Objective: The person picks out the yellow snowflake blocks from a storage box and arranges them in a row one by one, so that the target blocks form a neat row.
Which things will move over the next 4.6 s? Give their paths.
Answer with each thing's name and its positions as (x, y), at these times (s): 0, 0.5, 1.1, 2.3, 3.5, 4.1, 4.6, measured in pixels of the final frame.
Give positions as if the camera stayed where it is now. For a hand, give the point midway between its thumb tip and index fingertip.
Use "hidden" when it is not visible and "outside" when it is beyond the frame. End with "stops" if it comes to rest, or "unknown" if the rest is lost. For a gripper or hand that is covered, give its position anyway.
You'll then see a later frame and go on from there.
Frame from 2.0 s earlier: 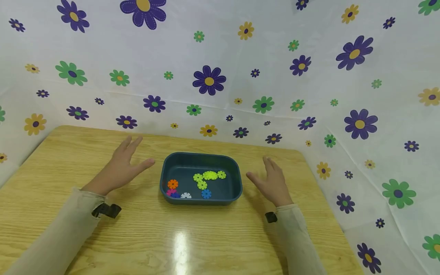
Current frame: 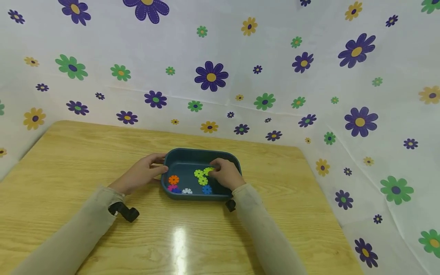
yellow snowflake block: (212, 171) (213, 170) (214, 171) (221, 161) (248, 172) stops
right hand: (210, 168) (211, 170) (212, 171) (224, 158) (250, 169) (251, 167) (246, 159)

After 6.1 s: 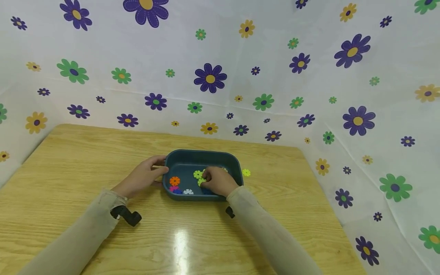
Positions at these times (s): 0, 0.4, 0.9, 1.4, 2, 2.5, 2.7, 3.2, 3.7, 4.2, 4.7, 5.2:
yellow snowflake block: (201, 182) (201, 182) (201, 178) (228, 163) (256, 171) (255, 174) stops
right hand: (204, 181) (204, 180) (205, 174) (231, 160) (258, 166) (257, 170) (257, 169) (255, 169) (255, 170) (256, 164) (226, 160) (206, 169)

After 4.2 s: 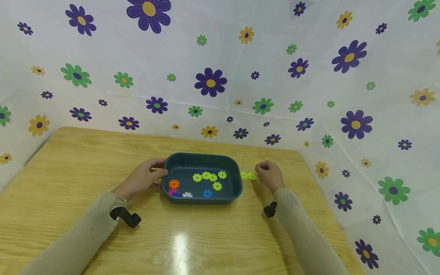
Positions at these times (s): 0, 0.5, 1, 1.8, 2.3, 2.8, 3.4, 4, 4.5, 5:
yellow snowflake block: (197, 177) (197, 177) (197, 177) (196, 179) (195, 181) (196, 177) (228, 161) (261, 173) (259, 176) (258, 177)
right hand: (256, 166) (226, 163) (207, 171) (199, 177) (199, 178) (200, 173) (232, 159) (262, 170) (262, 173) (262, 174)

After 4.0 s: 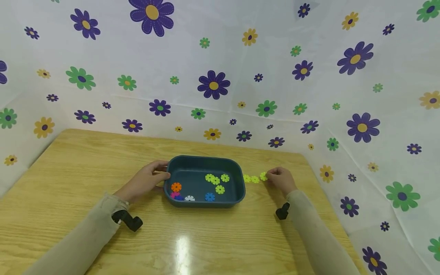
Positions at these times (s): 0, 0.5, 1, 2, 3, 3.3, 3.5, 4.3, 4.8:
yellow snowflake block: (215, 180) (215, 180) (215, 180) (215, 180) (212, 182) (210, 184) (210, 185) (212, 174) (252, 168)
right hand: (266, 173) (265, 176) (265, 177) (235, 167) (213, 181) (213, 182) (213, 181) (216, 169) (255, 165)

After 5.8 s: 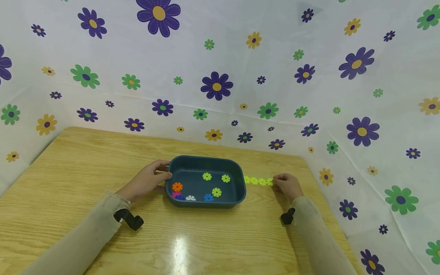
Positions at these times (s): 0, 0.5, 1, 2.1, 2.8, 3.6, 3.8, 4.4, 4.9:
yellow snowflake block: (207, 176) (207, 176) (207, 176) (207, 176) (207, 176) (207, 179) (208, 185) (208, 185) (208, 180)
right hand: (273, 178) (272, 178) (273, 178) (240, 165) (215, 174) (208, 180) (208, 183) (209, 182) (211, 176)

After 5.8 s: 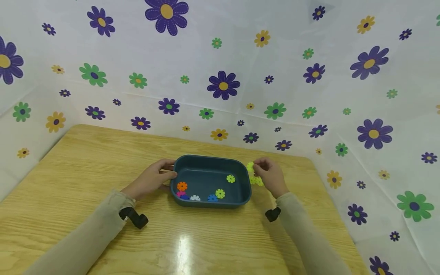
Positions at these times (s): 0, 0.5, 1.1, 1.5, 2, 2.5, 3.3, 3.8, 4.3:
yellow snowflake block: (251, 167) (286, 179) (284, 183) stops
yellow snowflake block: (231, 179) (231, 179) (231, 179) (231, 179) (231, 179) (231, 179) (224, 182) (220, 184) (218, 185)
right hand: (253, 164) (287, 175) (285, 178) (285, 179) (284, 177) (259, 166) (224, 171) (219, 181) (218, 184)

